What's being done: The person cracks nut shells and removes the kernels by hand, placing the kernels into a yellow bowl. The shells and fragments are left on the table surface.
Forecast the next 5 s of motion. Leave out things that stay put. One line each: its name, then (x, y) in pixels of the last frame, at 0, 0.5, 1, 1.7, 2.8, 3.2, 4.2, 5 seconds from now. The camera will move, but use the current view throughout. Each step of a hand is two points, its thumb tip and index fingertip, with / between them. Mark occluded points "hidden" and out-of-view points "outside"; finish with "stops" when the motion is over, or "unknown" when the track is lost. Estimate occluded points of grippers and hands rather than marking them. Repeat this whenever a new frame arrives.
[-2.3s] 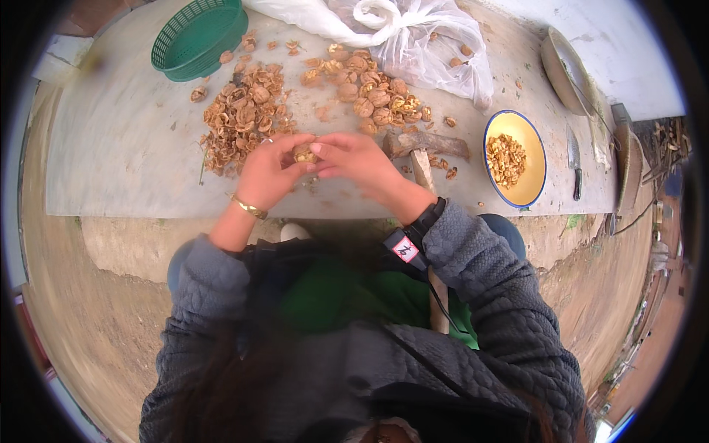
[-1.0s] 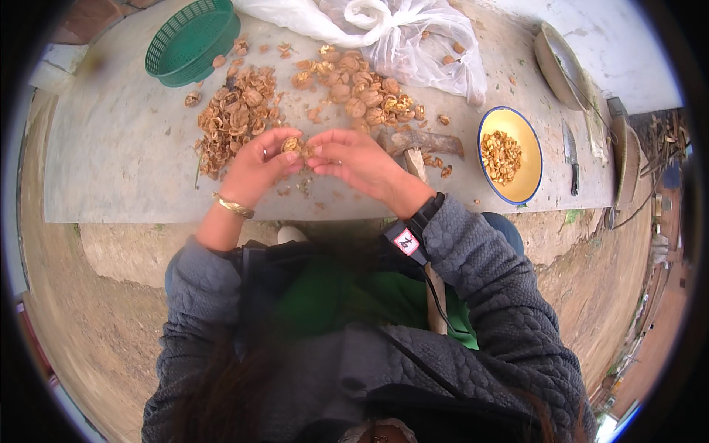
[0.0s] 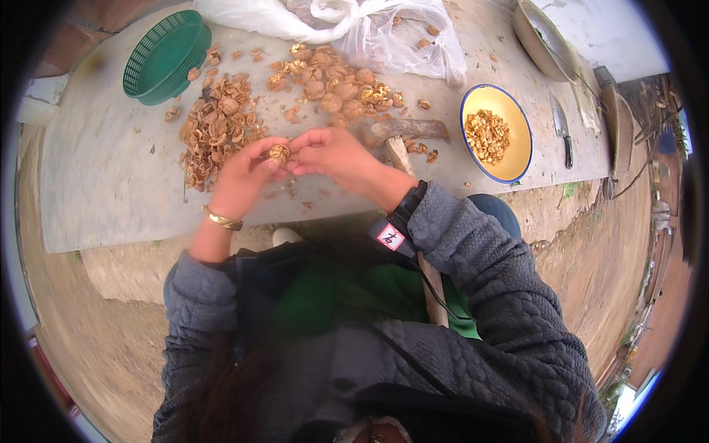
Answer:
cracked walnut: (279, 154) (275, 151) (274, 142) (273, 154) (270, 149) (265, 150) (263, 149) (283, 143)
left hand: (275, 159)/(282, 139) (280, 160)/(276, 135) (273, 151)/(275, 129) (261, 143)/(278, 136) (276, 146)/(283, 135) (277, 148)/(280, 136) (255, 138)/(274, 128) (288, 147)/(295, 127)
right hand: (294, 151)/(289, 151) (287, 146)/(285, 147) (283, 149)/(282, 137) (289, 162)/(290, 140) (294, 143)/(287, 141) (295, 135)/(288, 143) (299, 128)/(296, 145) (496, 78)/(486, 81)

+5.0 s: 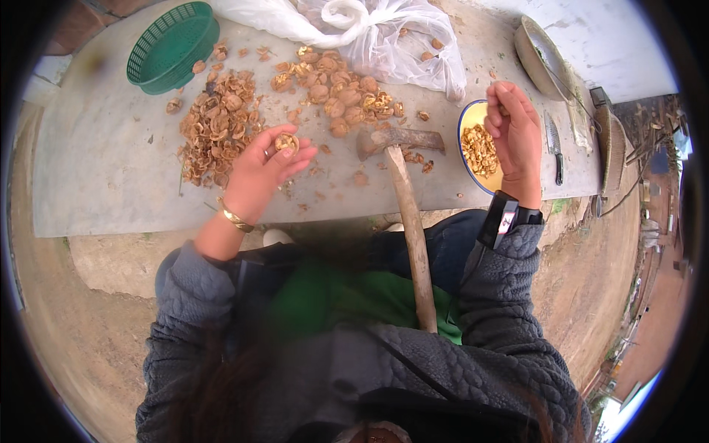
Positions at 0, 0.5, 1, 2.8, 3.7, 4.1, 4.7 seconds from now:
cracked walnut: (286, 143) (299, 152) (295, 164) (258, 135) (256, 133) hidden hidden
walnut kernel pieces: hidden hidden hidden (319, 162) (312, 167) (311, 160) (393, 120)
left hand: (290, 147)/(297, 129) (304, 170)/(301, 142) (295, 179)/(297, 153) (265, 147)/(261, 124) (304, 172)/(302, 162) (270, 143)/(268, 138) (264, 139)/(265, 128)
right hand: (495, 95)/(485, 97) (324, 134)/(315, 148) (304, 157)/(292, 166) (329, 131)/(302, 147) (316, 145)/(295, 143) (337, 123)/(297, 142) (409, 98)/(389, 102)

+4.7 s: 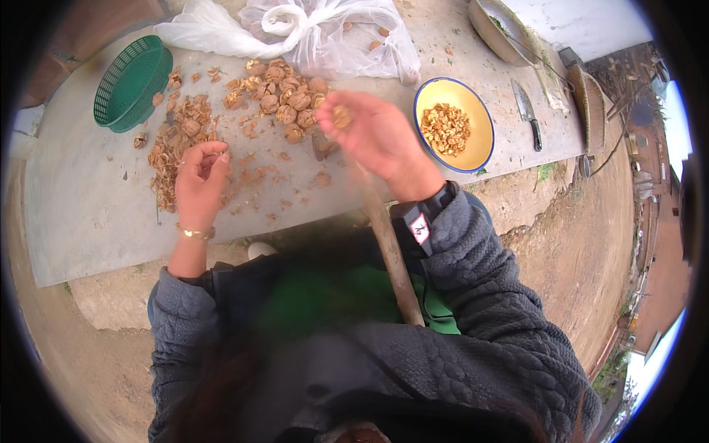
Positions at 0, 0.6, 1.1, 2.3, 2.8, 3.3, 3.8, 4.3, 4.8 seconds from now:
cracked walnut piece: hidden hidden (320, 101) (256, 165) (266, 162) (251, 164) (253, 168) (255, 173) (257, 177)
left hand: (224, 158)/(223, 147) (229, 159)/(229, 149) (246, 161)/(248, 154) (240, 157)/(248, 162) (245, 167)/(244, 151) (249, 173)/(246, 161) (262, 180)/(257, 158) (261, 187)/(257, 163) (258, 189)/(256, 166)
right hand: (354, 90)/(335, 99) (426, 76)/(413, 69) (326, 116)/(327, 97) (261, 168)/(253, 159) (273, 137)/(258, 155) (266, 150)/(256, 159) (261, 163)/(255, 168) (256, 173)/(243, 174) (261, 178)/(246, 178)

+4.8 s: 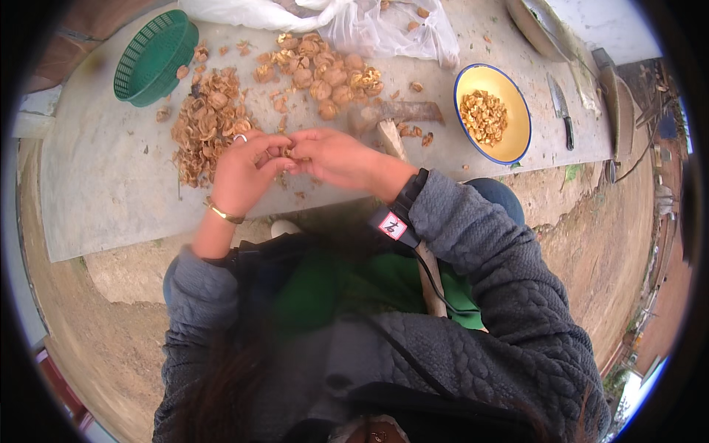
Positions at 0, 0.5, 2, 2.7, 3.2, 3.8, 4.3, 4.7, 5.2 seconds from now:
cracked walnut piece: (287, 153) (280, 145) (243, 142) (287, 135) (290, 143) (282, 140) (282, 144) (284, 148) (289, 150)
left hand: (288, 165)/(287, 141) (278, 156)/(279, 138) (248, 139)/(254, 124) (291, 149)/(286, 125) (295, 155)/(292, 127) (290, 156)/(287, 128) (289, 156)/(289, 130) (287, 158)/(291, 133) (289, 162)/(292, 139)
right hand: (291, 154)/(275, 154) (283, 144)/(276, 152) (500, 46)/(484, 53) (296, 132)/(293, 128) (301, 128)/(288, 133) (296, 137)/(287, 136) (297, 142)/(290, 138) (292, 144)/(288, 142) (299, 150)/(288, 147)

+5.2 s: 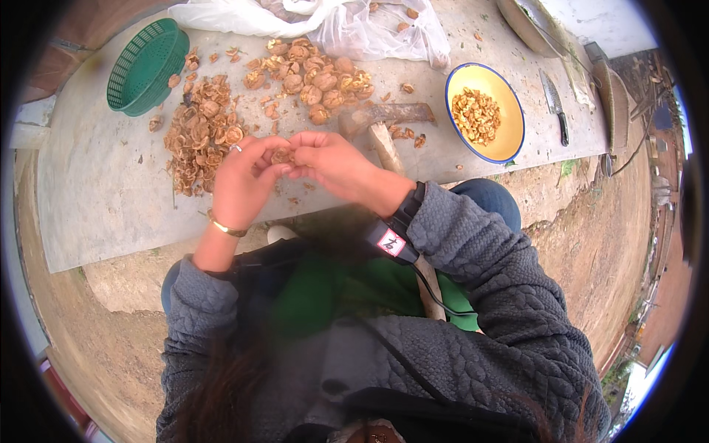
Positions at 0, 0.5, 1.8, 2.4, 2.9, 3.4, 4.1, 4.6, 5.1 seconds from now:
cracked walnut piece: (281, 156) (254, 138) hidden hidden hidden hidden hidden hidden hidden
cracked walnut: (319, 114) hidden hidden hidden hidden (283, 138) (277, 147) (278, 154) (270, 157)
walnut kernel pieces: (304, 158) (304, 152) (333, 130) hidden hidden hidden hidden hidden hidden
left hand: (282, 168)/(284, 145) (255, 143)/(259, 123) (252, 151)/(249, 128) (256, 149)/(258, 130) (260, 150)/(262, 133) (280, 149)/(281, 130) (267, 149)/(274, 135) (260, 138)/(275, 136) (262, 141)/(272, 135)
right hand: (291, 156)/(280, 153) (307, 115)/(280, 131) (351, 83)/(319, 95) (490, 68)/(461, 61) (326, 129)/(315, 112) (286, 154)/(278, 130) (286, 151)/(273, 134) (284, 145)/(269, 137) (284, 148)/(275, 136)

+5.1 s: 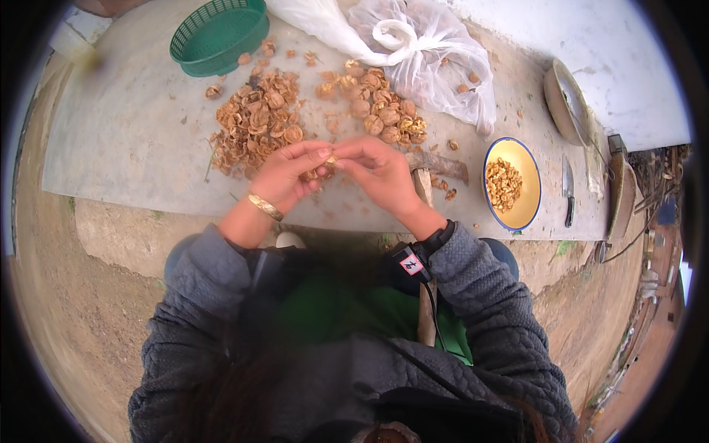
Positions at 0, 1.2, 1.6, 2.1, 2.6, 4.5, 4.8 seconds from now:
cracked walnut: (321, 167) (329, 157) (330, 160) (330, 161) (332, 160) (329, 159) (334, 150)
right hand: (340, 163)/(336, 150) (339, 154)/(341, 149) (340, 159)/(341, 157) (339, 160)/(347, 160) (344, 157)/(349, 157) (342, 163)/(333, 150) (344, 154)/(341, 144)

